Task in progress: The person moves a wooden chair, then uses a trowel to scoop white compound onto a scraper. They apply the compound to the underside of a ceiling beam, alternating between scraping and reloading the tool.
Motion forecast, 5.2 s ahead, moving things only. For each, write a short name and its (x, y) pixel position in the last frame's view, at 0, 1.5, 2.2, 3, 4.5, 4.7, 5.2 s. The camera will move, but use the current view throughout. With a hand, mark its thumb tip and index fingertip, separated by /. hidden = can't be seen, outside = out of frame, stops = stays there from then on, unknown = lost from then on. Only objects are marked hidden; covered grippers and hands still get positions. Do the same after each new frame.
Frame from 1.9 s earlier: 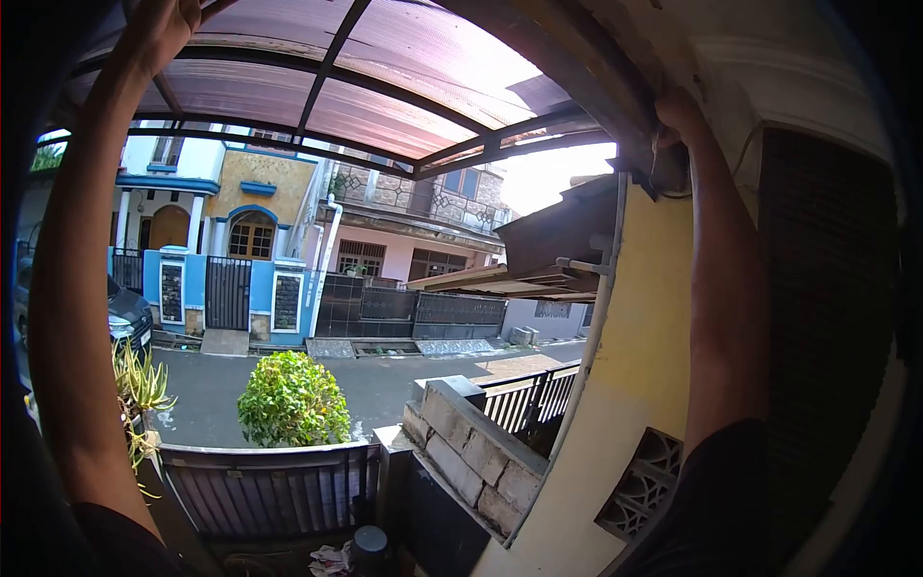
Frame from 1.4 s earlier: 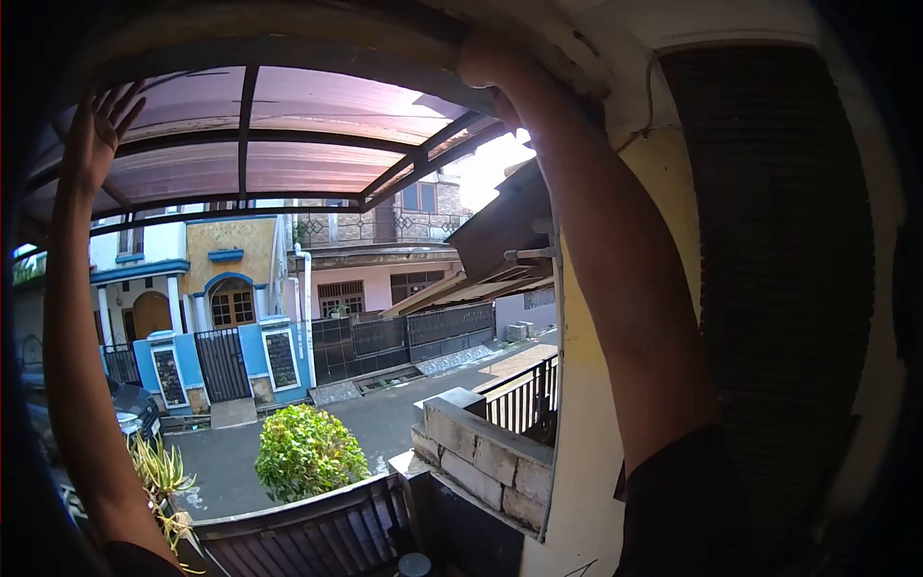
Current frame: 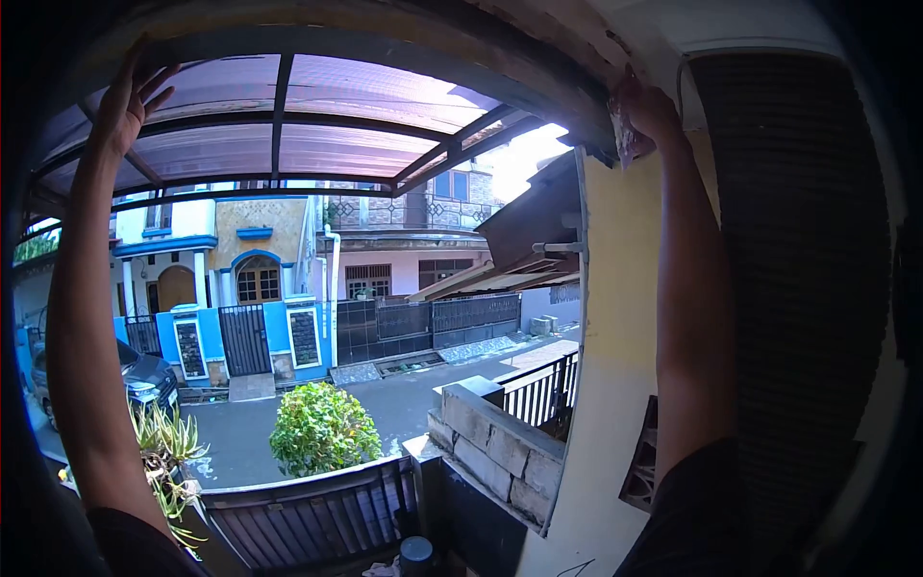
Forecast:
red plastic scraper: (623, 127) hidden (637, 124) (554, 19) (574, 112) (626, 116) (620, 109)
right hand: (627, 83)/(632, 84) (513, 59)/(514, 33) (641, 115)/(650, 110) (557, 44)/(561, 52) (563, 117)/(598, 120) (612, 114)/(644, 123) (632, 121)/(635, 104)

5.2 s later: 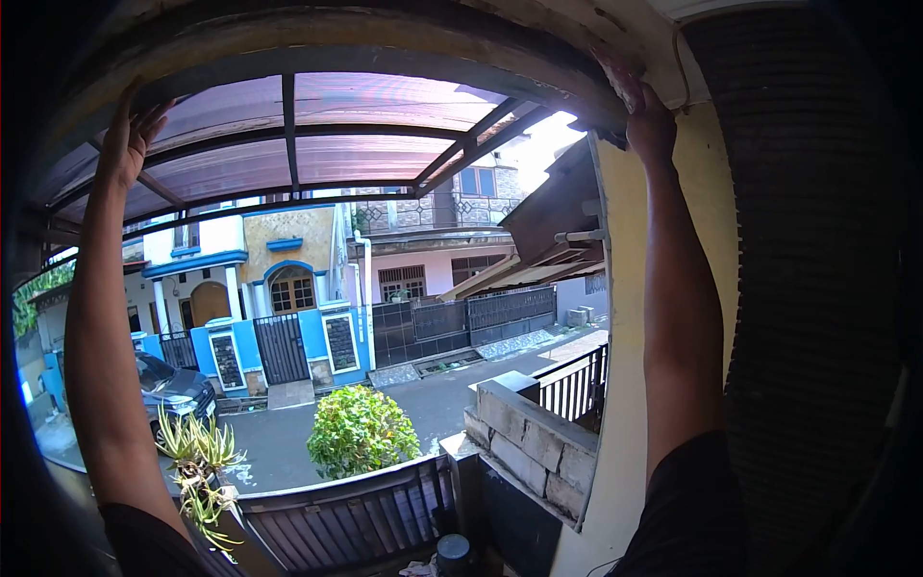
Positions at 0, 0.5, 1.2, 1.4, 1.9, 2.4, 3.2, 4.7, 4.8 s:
red plastic scraper: (620, 84) (621, 86) (631, 102) (622, 91) (607, 94) (587, 76) (629, 112) (622, 102) (611, 97)
right hand: (634, 95)/(635, 77) (637, 105)/(632, 88) (647, 122)/(633, 95) (643, 112)/(624, 81) (615, 108)/(610, 95) (583, 101)/(577, 69) (616, 92)/(623, 82) (612, 73)/(619, 76) (605, 65)/(610, 72)

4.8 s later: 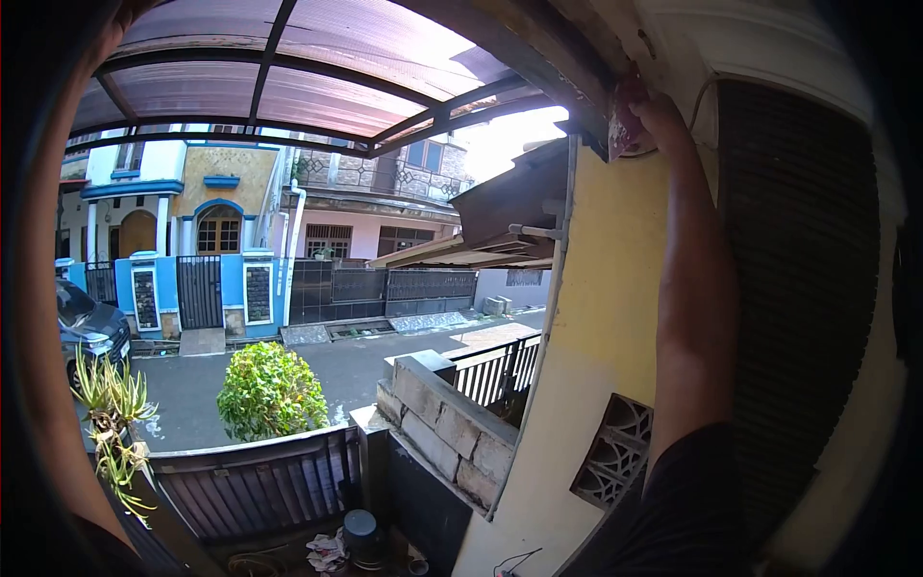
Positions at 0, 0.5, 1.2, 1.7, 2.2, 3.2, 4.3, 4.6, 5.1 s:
red plastic scraper: (626, 115) (578, 67) (651, 121) (634, 130) (609, 91) outside (638, 137) (629, 131) (604, 100)
right hand: (634, 86)/(631, 93) (559, 48)/(565, 69) (651, 116)/(657, 106) (646, 99)/(644, 119) (607, 66)/(611, 61) outside (648, 103)/(654, 109) (639, 97)/(640, 107) (612, 56)/(612, 76)

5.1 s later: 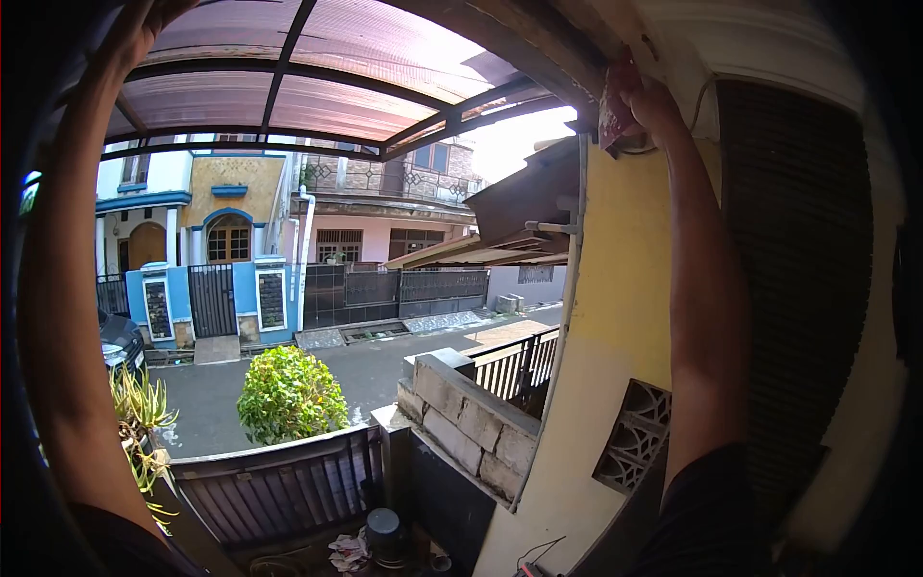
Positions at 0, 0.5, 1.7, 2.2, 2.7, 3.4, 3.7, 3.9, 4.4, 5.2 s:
red plastic scraper: (616, 105) (522, 25) outside (543, 26) (665, 80) (627, 61) (602, 49) (659, 99) (656, 132) (630, 114)
right hand: (623, 66)/(622, 82) (505, 6)/(511, 6) outside (530, 32)/(525, 10) (654, 87)/(656, 85) (494, 12)/outside (625, 3)/outside (662, 89)/(671, 68) (668, 111)/(670, 108) (639, 80)/(641, 90)

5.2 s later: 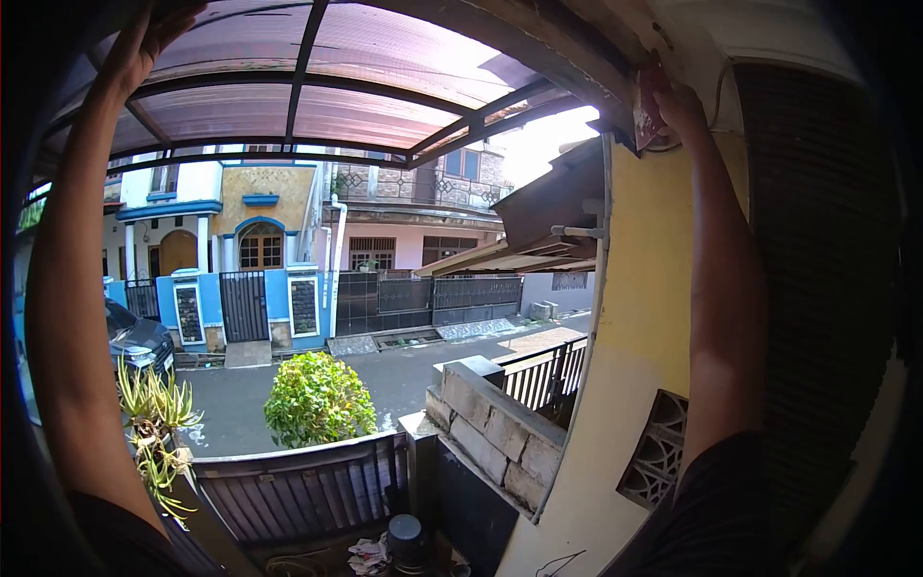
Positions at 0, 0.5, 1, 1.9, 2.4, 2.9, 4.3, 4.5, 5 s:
red plastic scraper: (648, 108) (648, 81) (647, 48) (558, 4) outside (647, 76) (689, 116) (672, 103) (606, 66)
right hand: (653, 71)/(658, 83) outside (635, 54)/(637, 30) (616, 39)/(616, 41) outside (656, 56)/(650, 78) (680, 131)/(686, 118) (662, 116)/(665, 99) (601, 79)/(601, 44)

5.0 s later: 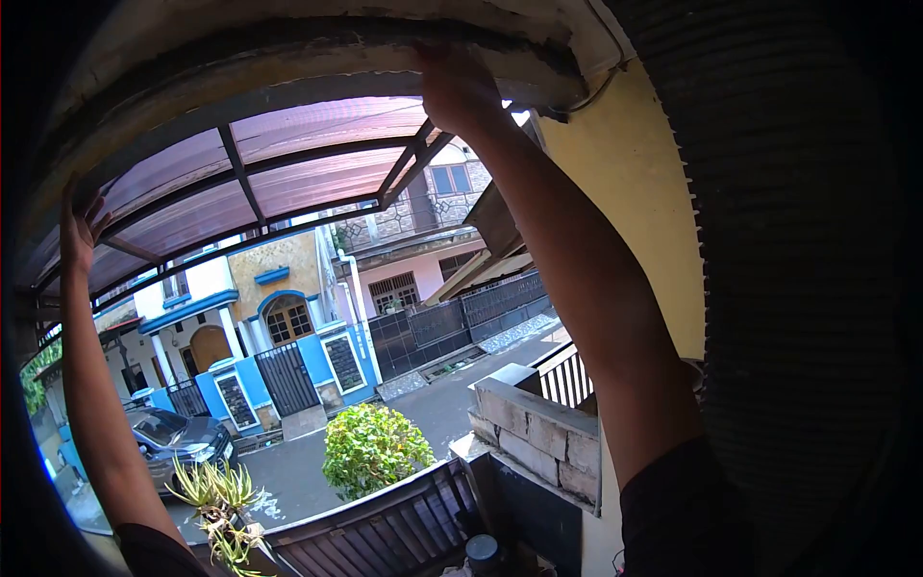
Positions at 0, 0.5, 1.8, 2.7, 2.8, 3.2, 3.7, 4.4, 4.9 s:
red plastic scraper: (440, 58) (558, 35) (484, 64) outside (441, 6) (258, 85) (401, 15) (175, 112) hidden
right hand: (441, 73)/(424, 39) (554, 54)/(557, 37) (460, 30)/(487, 41) (329, 30)/(333, 24) (409, 17)/(408, 5) (185, 105)/(195, 100) (392, 28)/(400, 23) (185, 177)/(189, 156) unknown

